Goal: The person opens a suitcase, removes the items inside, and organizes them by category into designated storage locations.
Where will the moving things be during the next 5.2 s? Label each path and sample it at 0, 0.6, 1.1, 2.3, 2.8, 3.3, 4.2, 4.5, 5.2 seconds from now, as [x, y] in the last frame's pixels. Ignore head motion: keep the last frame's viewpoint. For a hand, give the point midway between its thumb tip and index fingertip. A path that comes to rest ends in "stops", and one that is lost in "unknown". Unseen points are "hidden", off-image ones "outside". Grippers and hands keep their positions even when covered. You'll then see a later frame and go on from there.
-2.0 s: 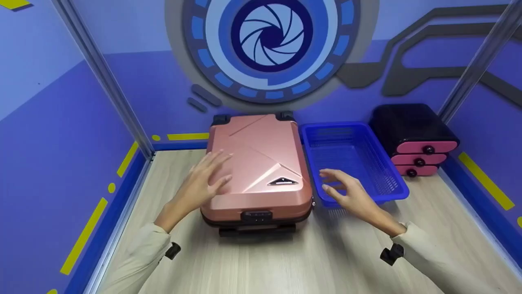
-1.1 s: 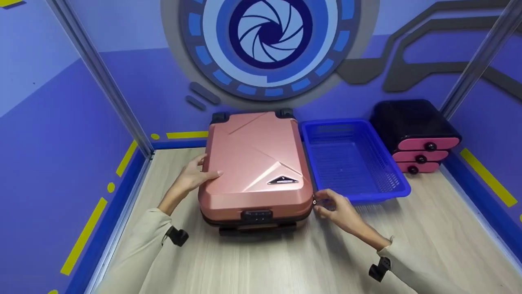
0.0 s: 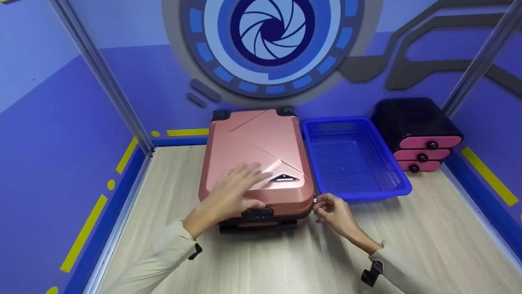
left hand: [270, 191] [284, 196] [287, 194] [287, 194] [287, 194] [287, 194] [284, 196] [273, 198] [253, 200]
right hand: [317, 209] [322, 209] [321, 210] [286, 233] [252, 234] [237, 237] [242, 244] [254, 236] [287, 190]

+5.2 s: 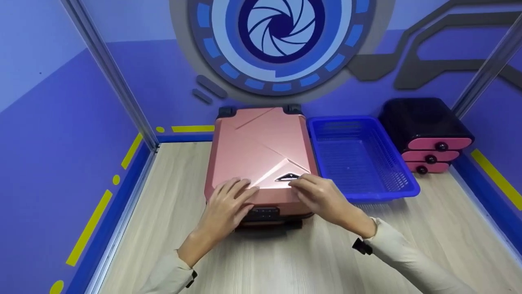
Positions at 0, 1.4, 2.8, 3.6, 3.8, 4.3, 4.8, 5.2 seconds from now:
left hand: [259, 199] [245, 231] [233, 231] [207, 224] [206, 218] [205, 207] [207, 201] [208, 201]
right hand: [294, 190] [302, 169] [305, 169] [305, 170] [306, 169] [305, 169] [310, 161] [309, 160]

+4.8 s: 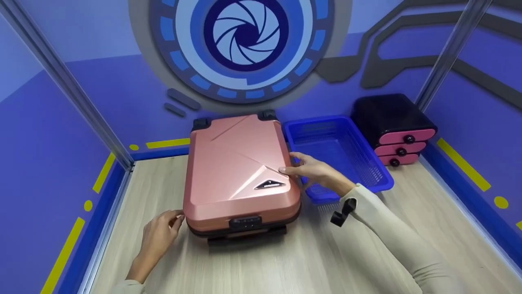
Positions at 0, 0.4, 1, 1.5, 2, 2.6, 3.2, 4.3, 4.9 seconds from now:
pink hard-shell suitcase: [241, 172] [240, 173] [240, 178] [230, 185] [226, 184] [227, 179] [228, 166] [228, 162] [230, 161]
left hand: [188, 217] [189, 218] [191, 232] [196, 257] [222, 260] [236, 249] [258, 227] [259, 210] [212, 216]
right hand: [288, 165] [286, 164] [284, 163] [273, 158] [280, 153] [289, 153] [281, 156] stops

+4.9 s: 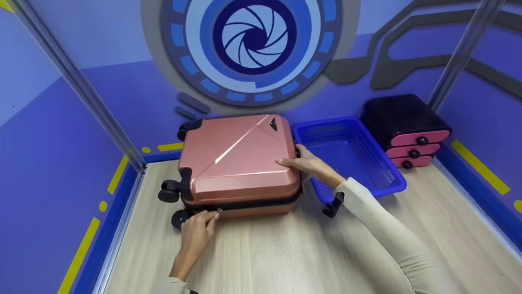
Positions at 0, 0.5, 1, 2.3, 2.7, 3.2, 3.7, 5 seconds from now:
pink hard-shell suitcase: [239, 163] [237, 164] [238, 164] [238, 164] [237, 167] [233, 175] [231, 181] [241, 174]
left hand: [222, 218] [196, 219] [188, 216] [189, 217] [195, 227] [221, 252] [278, 250] [299, 218]
right hand: [289, 156] [289, 156] [290, 156] [296, 158] [296, 161] [299, 157] [282, 165] [282, 158]

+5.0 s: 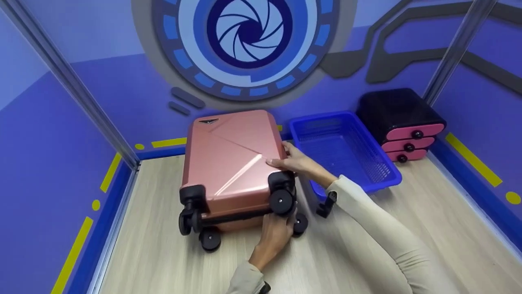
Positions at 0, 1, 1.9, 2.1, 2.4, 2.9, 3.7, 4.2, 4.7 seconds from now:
left hand: [297, 213] [223, 233] [185, 237] [181, 226] [179, 217] [169, 211] [261, 208] [288, 196] [288, 192]
right hand: [279, 154] [278, 154] [279, 154] [279, 154] [279, 154] [279, 154] [322, 158] [370, 151] [390, 161]

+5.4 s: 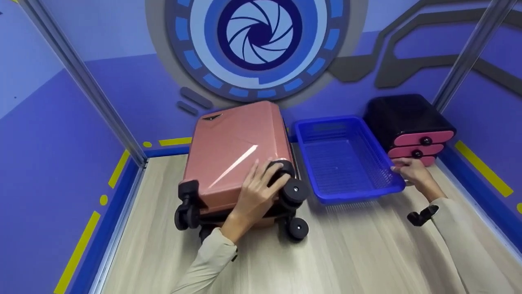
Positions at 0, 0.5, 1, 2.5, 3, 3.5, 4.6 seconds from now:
pink hard-shell suitcase: [239, 166] [235, 162] [234, 162] hidden [205, 188] stops
left hand: [287, 182] [262, 168] [207, 164] unknown
right hand: [393, 168] [393, 168] [392, 168] [393, 167] [393, 169] [393, 169] [366, 152]

